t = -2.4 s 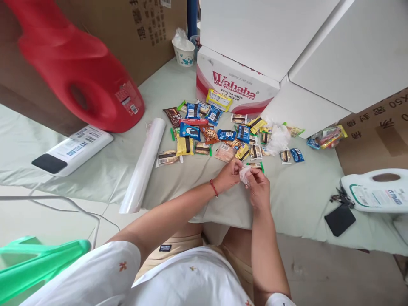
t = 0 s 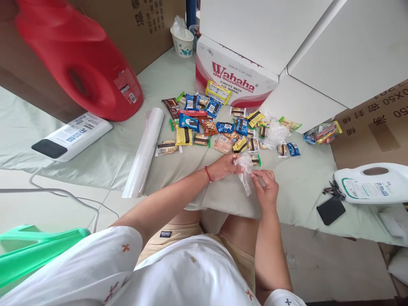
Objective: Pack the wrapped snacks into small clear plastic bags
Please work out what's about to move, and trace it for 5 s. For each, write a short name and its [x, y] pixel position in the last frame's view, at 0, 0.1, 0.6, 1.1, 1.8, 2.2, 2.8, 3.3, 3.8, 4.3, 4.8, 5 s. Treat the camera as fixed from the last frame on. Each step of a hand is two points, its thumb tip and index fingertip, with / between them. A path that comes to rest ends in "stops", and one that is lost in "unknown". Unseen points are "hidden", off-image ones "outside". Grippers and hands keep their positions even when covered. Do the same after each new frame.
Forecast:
clear plastic film sheet: [245, 171] [247, 174] [250, 177] [248, 179] [248, 180] [255, 180] [256, 181] [253, 185] [246, 186] [247, 186] [248, 192] [250, 187]
left hand: [246, 168]/[240, 164] [246, 171]/[241, 167] [244, 161]/[237, 161] [245, 164]/[238, 156] [246, 162]/[241, 164] [243, 153]/[232, 156] [243, 156]/[237, 158] [246, 171]/[241, 168] [247, 174]/[241, 172] [243, 165]/[242, 167] [245, 171]/[242, 172] [239, 168]/[235, 167]
right hand: [252, 174]/[251, 173] [256, 173]/[257, 172] [273, 183]/[271, 184] [257, 171]/[256, 174] [252, 172]/[250, 174] [275, 182]/[273, 185] [240, 183]/[239, 179] [253, 179]/[254, 181] [247, 176]/[248, 177] [252, 178]/[252, 179] [253, 171]/[253, 171] [262, 175]/[263, 177]

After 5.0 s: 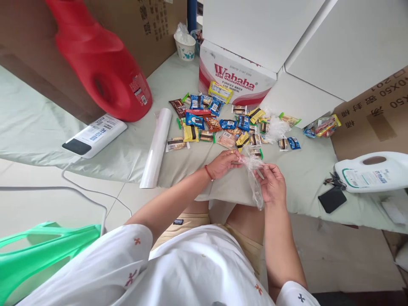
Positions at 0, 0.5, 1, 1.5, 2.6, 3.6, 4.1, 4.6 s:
clear plastic film sheet: [254, 176] [243, 175] [229, 194] [243, 191] [237, 177] [231, 179] [236, 181] [236, 183]
left hand: [243, 158]/[239, 159] [218, 154]/[213, 156] [222, 171]/[219, 179] [212, 165]/[212, 186] [213, 167]/[207, 175] [206, 164]/[199, 157] [216, 190]/[218, 186] [204, 186]/[208, 191]
right hand: [264, 164]/[265, 167] [272, 175]/[271, 175] [246, 185]/[244, 187] [270, 177]/[271, 176] [276, 163]/[277, 164] [272, 191]/[268, 191] [273, 195]/[266, 196] [273, 181]/[271, 176]

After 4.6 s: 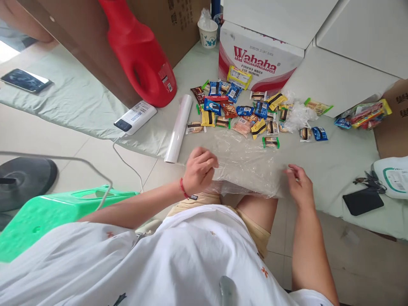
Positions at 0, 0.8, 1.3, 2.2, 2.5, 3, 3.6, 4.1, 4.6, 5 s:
clear plastic film sheet: [245, 167] [238, 163] [235, 160] [236, 160] [233, 162] [229, 165] [235, 167] [239, 164] [233, 163] [229, 162]
red snack stick: [217, 98] [217, 98] [223, 99] [226, 93] [206, 103] [238, 154] [241, 158] stops
blue cookie packet: [212, 106] [212, 106] [212, 106] [212, 106] [206, 107] [236, 159] stops
left hand: [214, 164]/[217, 170] [222, 160]/[224, 145] [221, 160]/[223, 146] [221, 160]/[223, 146] [220, 160]/[223, 146] [221, 159]/[223, 143] [220, 159]/[222, 142] [222, 145]/[224, 120] [209, 149]/[210, 152] [198, 155]/[206, 143]
right hand: [287, 171]/[286, 167] [252, 123]/[253, 125] [229, 104]/[231, 100] [227, 102]/[230, 99] [209, 111]/[211, 105] [239, 161]/[238, 155] [248, 164]/[243, 155] [255, 149]/[256, 143] [262, 165]/[257, 165] [260, 181]/[255, 175]

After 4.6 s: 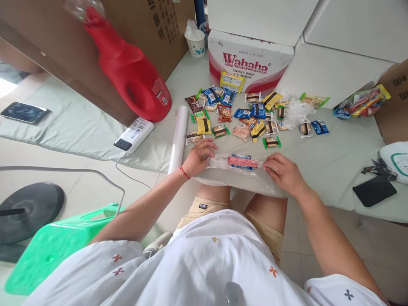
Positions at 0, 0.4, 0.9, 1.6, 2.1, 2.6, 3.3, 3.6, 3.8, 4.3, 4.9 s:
clear plastic film sheet: [237, 168] [233, 169] [242, 170] [241, 166] [240, 166] [246, 169] [240, 172] [237, 170] [233, 169] [248, 164] [250, 167]
red snack stick: [243, 162] [243, 163] [244, 163] [242, 162] [242, 163] [250, 164] [242, 168] [240, 165] [241, 163] [250, 162] [251, 166]
blue cookie packet: [241, 164] [241, 166] [242, 165] [241, 165] [241, 166] [246, 171] [242, 173] [240, 171] [241, 170] [247, 169] [248, 173]
left hand: [211, 157]/[212, 160] [201, 166]/[207, 153] [232, 170]/[237, 163] [229, 161]/[232, 162] [231, 165]/[236, 162] [245, 167]/[249, 165] [232, 165]/[229, 168] [223, 159]/[219, 163] [211, 153]/[210, 150] [241, 169]/[249, 163] [240, 173]/[249, 170]
right hand: [266, 167]/[262, 168] [266, 184]/[261, 178] [263, 169]/[258, 169] [256, 165]/[253, 164] [252, 174]/[252, 167] [259, 176]/[255, 177] [252, 161]/[250, 162] [250, 161]/[251, 165] [250, 161]/[251, 166] [270, 155]/[266, 157] [259, 164]/[263, 169]

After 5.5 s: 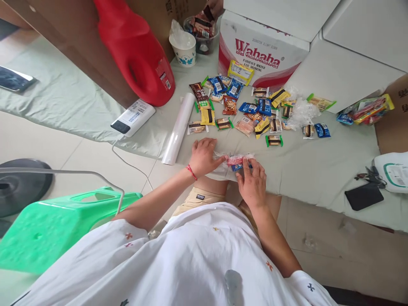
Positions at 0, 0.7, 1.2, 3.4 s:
clear plastic film sheet: [233, 164] [243, 156] [232, 148] hidden
red snack stick: [236, 161] [245, 157] [231, 146] hidden
left hand: [225, 156]/[219, 143] [239, 163]/[240, 166] [234, 170]/[241, 158] [195, 82]/[194, 79]
right hand: [238, 173]/[242, 158] [235, 174]/[236, 157] [239, 170]/[237, 153] [312, 143]/[308, 144]

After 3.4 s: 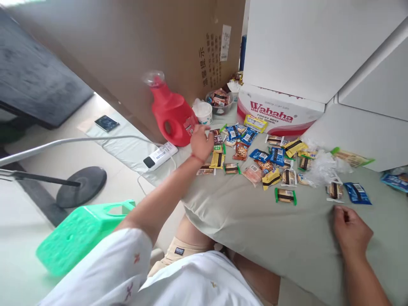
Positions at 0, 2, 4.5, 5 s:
white paper cup with teal print: [203, 116] outside outside outside
crumpled plastic wad: [201, 108] [263, 137] stops
left hand: [210, 134]/[211, 131] [333, 234]/[320, 229] [226, 215]/[236, 202] [218, 156]/[222, 157]
right hand: [341, 208]/[337, 206] outside outside [346, 191]/[348, 181]

